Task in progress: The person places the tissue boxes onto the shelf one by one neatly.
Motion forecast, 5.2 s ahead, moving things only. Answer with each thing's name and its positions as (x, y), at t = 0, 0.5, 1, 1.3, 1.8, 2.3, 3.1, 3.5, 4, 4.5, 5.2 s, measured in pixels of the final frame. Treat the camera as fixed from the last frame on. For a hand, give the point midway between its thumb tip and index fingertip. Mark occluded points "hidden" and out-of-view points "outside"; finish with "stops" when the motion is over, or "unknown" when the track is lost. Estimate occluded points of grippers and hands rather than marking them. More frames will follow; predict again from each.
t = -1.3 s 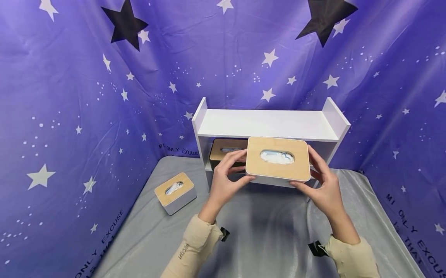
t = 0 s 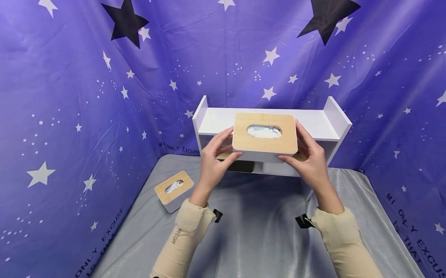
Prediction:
white tissue box with wooden lid: (265, 137) (258, 129) (254, 121) (250, 118) (246, 113) (241, 110) (235, 111) stops
left hand: (241, 140) (235, 131) (232, 122) (229, 117) (225, 110) (221, 107) (217, 106) (216, 107) (214, 110) (212, 117) (210, 127)
right hand: (290, 139) (285, 130) (278, 119) (276, 114) (270, 106) (264, 102) (259, 104) (260, 105) (259, 110) (260, 118) (261, 130)

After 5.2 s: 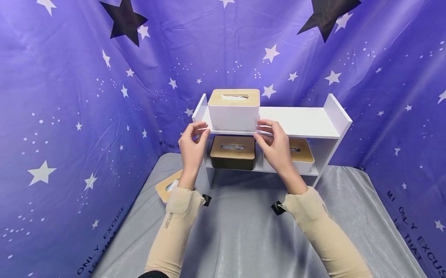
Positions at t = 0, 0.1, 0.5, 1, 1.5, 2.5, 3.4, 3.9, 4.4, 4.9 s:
white tissue box with wooden lid: (167, 188) (167, 188) (167, 188) (167, 188) (167, 188) (179, 189) (182, 190) (186, 191) stops
left hand: (210, 126) (209, 127) (201, 134) (186, 145) (173, 160) (159, 189) (169, 191) (172, 191) unknown
right hand: (260, 128) (259, 130) (254, 138) (243, 153) (235, 162) (228, 172) (229, 182) (220, 187) (213, 190) (209, 196)

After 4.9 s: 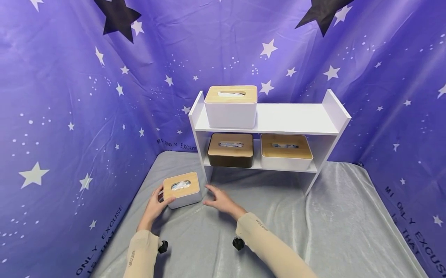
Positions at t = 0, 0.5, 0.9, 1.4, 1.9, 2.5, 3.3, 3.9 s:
white tissue box with wooden lid: (183, 190) (182, 190) (183, 190) (184, 191) (187, 193) (192, 195) (203, 193) (215, 190)
left hand: (170, 191) (170, 193) (170, 193) (171, 194) (175, 195) (180, 198) (191, 195) (201, 191)
right hand: (207, 195) (203, 197) (202, 197) (202, 197) (207, 197) (212, 197) (223, 195) (236, 192)

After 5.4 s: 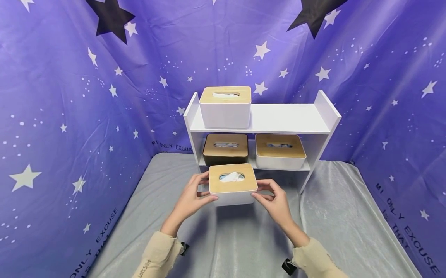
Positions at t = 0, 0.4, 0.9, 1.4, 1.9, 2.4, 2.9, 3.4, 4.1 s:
white tissue box with wooden lid: (233, 185) (240, 180) (249, 174) (261, 163) (276, 149) (288, 131) (293, 122) (294, 116) (294, 110)
left hand: (217, 185) (223, 180) (231, 173) (241, 162) (255, 147) (266, 130) (271, 118) (273, 110) (275, 104)
right hand: (257, 189) (266, 185) (279, 179) (293, 168) (312, 155) (326, 137) (330, 124) (329, 116) (329, 108)

